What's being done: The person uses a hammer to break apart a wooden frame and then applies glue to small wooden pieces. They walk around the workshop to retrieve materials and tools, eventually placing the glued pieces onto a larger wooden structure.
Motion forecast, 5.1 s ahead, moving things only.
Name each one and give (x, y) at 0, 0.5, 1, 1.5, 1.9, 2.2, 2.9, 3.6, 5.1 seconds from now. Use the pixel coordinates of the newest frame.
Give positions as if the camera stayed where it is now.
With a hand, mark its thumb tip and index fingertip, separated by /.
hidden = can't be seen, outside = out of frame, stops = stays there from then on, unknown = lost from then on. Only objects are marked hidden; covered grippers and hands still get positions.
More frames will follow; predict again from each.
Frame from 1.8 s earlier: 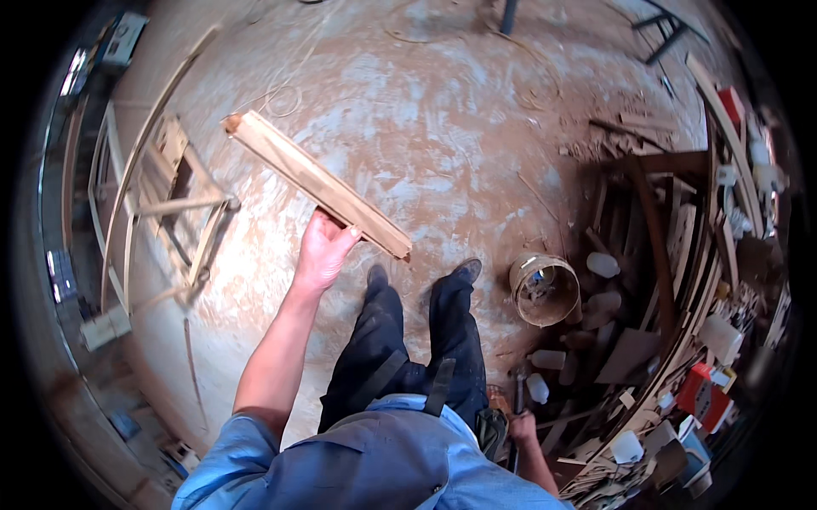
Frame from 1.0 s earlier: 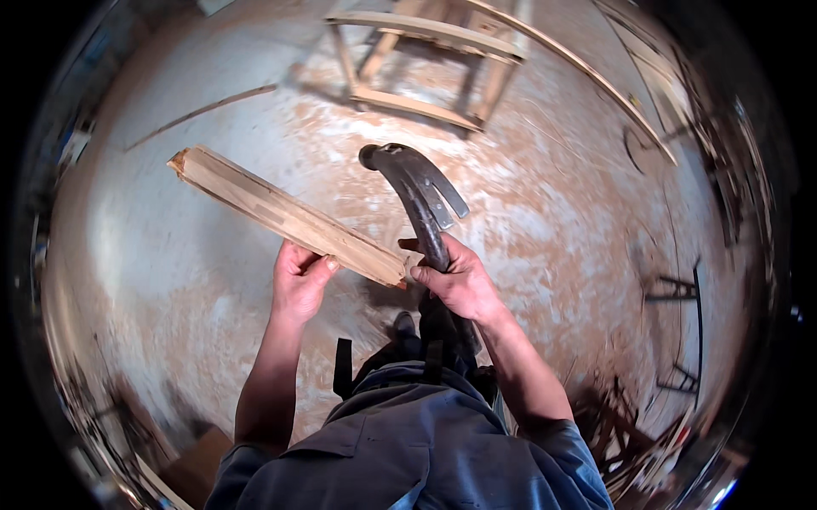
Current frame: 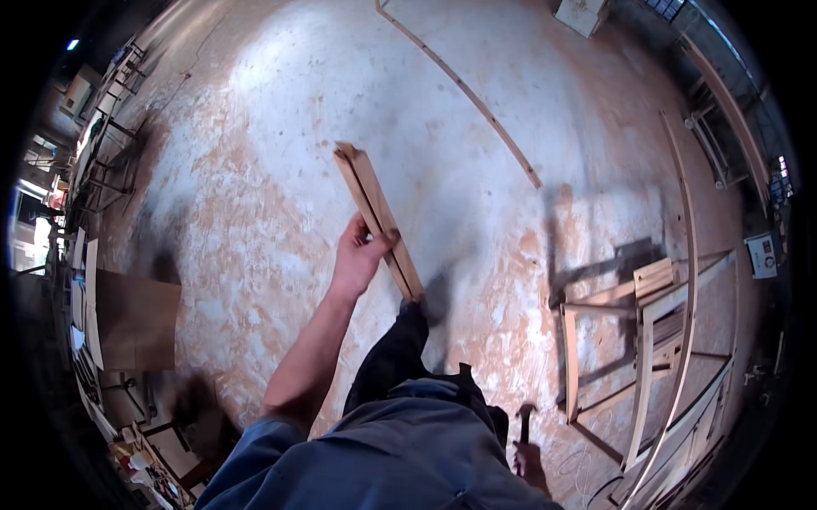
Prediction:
light wooden rail with tenon ends: (378, 221) (438, 129) (518, 109) (533, 135) (527, 150) (525, 152) (523, 159) (526, 165) (530, 171)
claw hammer: (525, 436) (536, 389) (545, 335) (537, 239) (505, 197) (511, 207) (517, 209) (547, 154) (513, 256)
left hand: (390, 239)/(387, 217) (459, 127)/(456, 112) (537, 109)/(535, 100) (545, 137)/(547, 130) (536, 152)/(538, 146) (533, 156)/(537, 150) (532, 162)/(536, 155) (535, 165)/(537, 159) (508, 169)/(510, 158)
right hand: (513, 441)/(515, 448) (498, 403)/(496, 414) (537, 321)/(535, 332) (531, 231)/(528, 238) (508, 189)/(505, 201) (512, 194)/(511, 205) (518, 197)/(517, 206) (544, 155)/(544, 164) (508, 247)/(508, 256)

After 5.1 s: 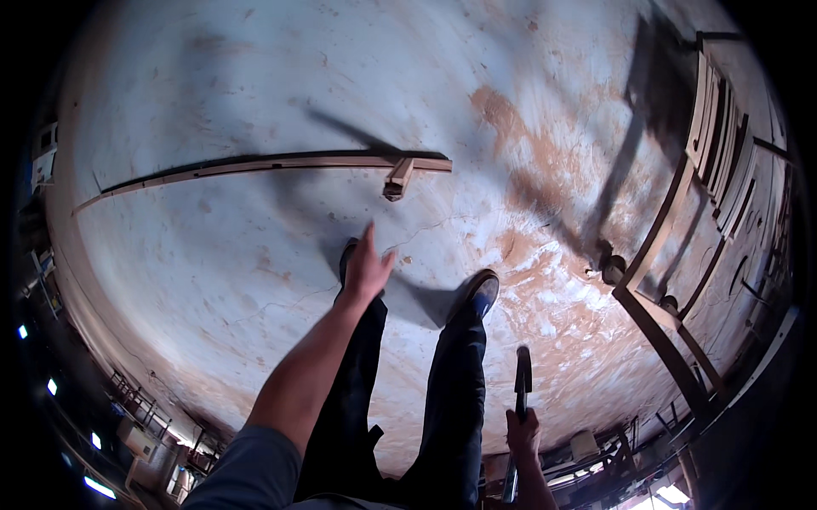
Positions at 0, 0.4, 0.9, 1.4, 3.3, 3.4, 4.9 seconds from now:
claw hammer: (521, 405) (507, 470) (499, 465) (561, 458) (706, 409) (706, 409) hidden
left hand: (391, 256)/(370, 226) (343, 393)/(327, 365) (282, 397)/(282, 395) (267, 376)/(266, 370) (605, 377)/(583, 370) (648, 365)/(625, 356) (723, 411)/(724, 403)
right hand: (508, 414)/(515, 419) (496, 483)/(506, 489) (481, 470)/(485, 480) (541, 469)/(537, 464) (682, 445)/(697, 434) (659, 454)/(672, 444) (660, 452)/(659, 451)

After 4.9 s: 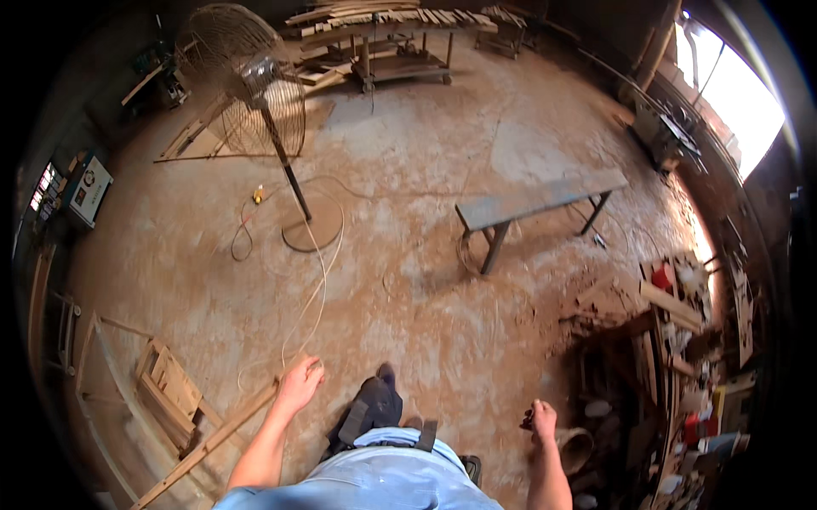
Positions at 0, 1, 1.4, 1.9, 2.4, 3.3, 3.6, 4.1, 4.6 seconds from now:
left hand: (321, 371)/(317, 360) (346, 245)/(342, 252) (348, 144)/(348, 150) (333, 100)/(334, 102) (346, 59)/(342, 62) (335, 34)/(335, 37) (336, 37)/(331, 39) (335, 35)/(329, 38) (337, 34)/(330, 31)
right hand: (535, 403)/(529, 409) (471, 185)/(470, 187) (436, 89)/(435, 94) (446, 105)/(447, 110) (422, 60)/(421, 62) (396, 48)/(395, 49) stops

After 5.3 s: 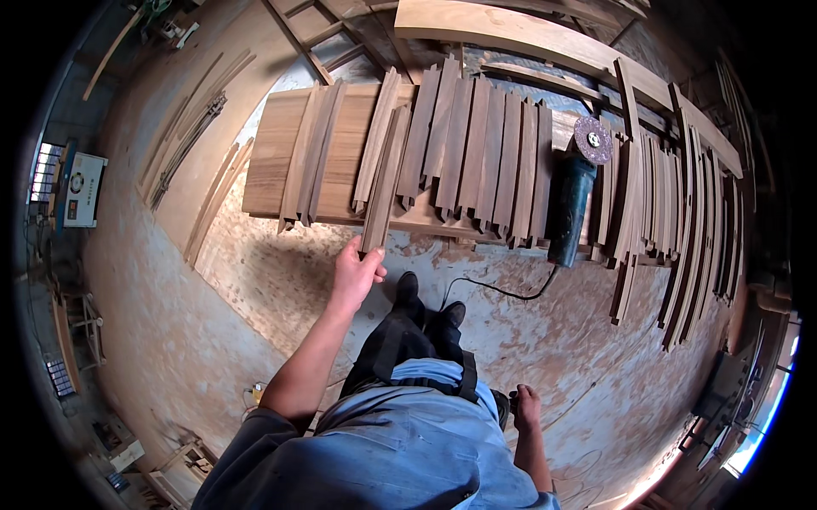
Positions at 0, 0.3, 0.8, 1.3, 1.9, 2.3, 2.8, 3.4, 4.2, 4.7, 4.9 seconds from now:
brown grooved wooden rail: (386, 181) (385, 183) (388, 186) (396, 211) (397, 237) (418, 250) (388, 276) (375, 282) (399, 325) (352, 188) (332, 163)
left hand: (381, 250)/(379, 242) (373, 247)/(377, 243) (383, 252)/(385, 250) (414, 284)/(385, 242) (430, 319)/(396, 272) (390, 282)/(387, 259) (372, 256)/(387, 249) (374, 265)/(373, 262) (384, 325)/(391, 304) (358, 242)/(348, 234) (351, 200)/(336, 192)
right hand: (521, 385)/(514, 386) (519, 386)/(512, 388) (517, 384)/(510, 387) (472, 301)/(466, 295) (419, 274)/(401, 280) (447, 293)/(424, 295) (434, 336)/(419, 326) (430, 346)/(422, 321) (458, 351)/(455, 321) (477, 318)/(472, 297) (469, 327)/(467, 311)

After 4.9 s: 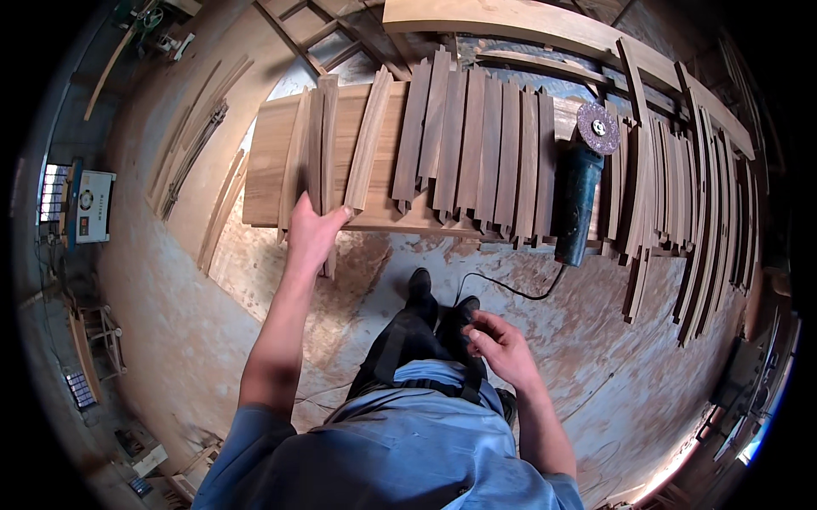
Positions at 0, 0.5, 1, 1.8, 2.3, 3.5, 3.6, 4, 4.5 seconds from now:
brown grooved wooden rail: (323, 172) (346, 170) (350, 196) (352, 376) (400, 467) (439, 470) (446, 471) (487, 455) (490, 450)
pale grooved wooden rail: (368, 140) (367, 155) (370, 164) stops
left hand: (346, 208)/(331, 200) (358, 201)/(351, 199) (367, 220)/(362, 213) (374, 396)/(366, 392) (424, 479)/(409, 477) (452, 471)/(449, 467) (456, 471)/(455, 468) (491, 453)/(496, 451) (495, 448)/(501, 443)
right hand: (472, 333)/(471, 315) (469, 333)/(473, 318) (466, 327)/(467, 312) (486, 363)/(482, 351) (475, 405)/(484, 402) unknown

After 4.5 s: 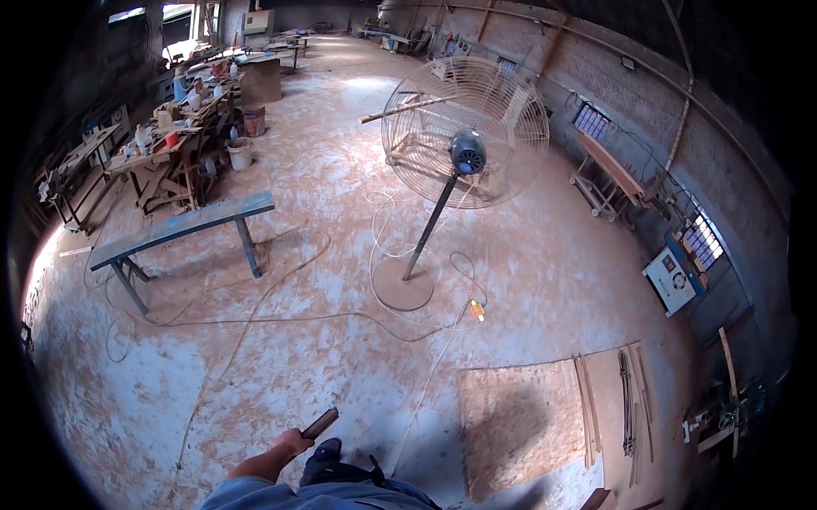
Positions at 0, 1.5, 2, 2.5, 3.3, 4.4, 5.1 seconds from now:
brown grooved wooden rail: (310, 432) (388, 400) (493, 450) (485, 451) (360, 348) (276, 205) (254, 140)
dark grooved wooden rail: hidden outside (545, 499) (522, 486) (383, 373) (293, 202) (263, 133)
dark grooved wooden rail: hidden outside (545, 509) (534, 496) (426, 397) (313, 202) (270, 130)
left hand: (313, 444)/(300, 440) (386, 410)/(381, 405) (491, 469)/(492, 450) (490, 468)/(479, 456) (365, 388)/(380, 384) (289, 209)/(296, 212) (254, 140)/(261, 142)

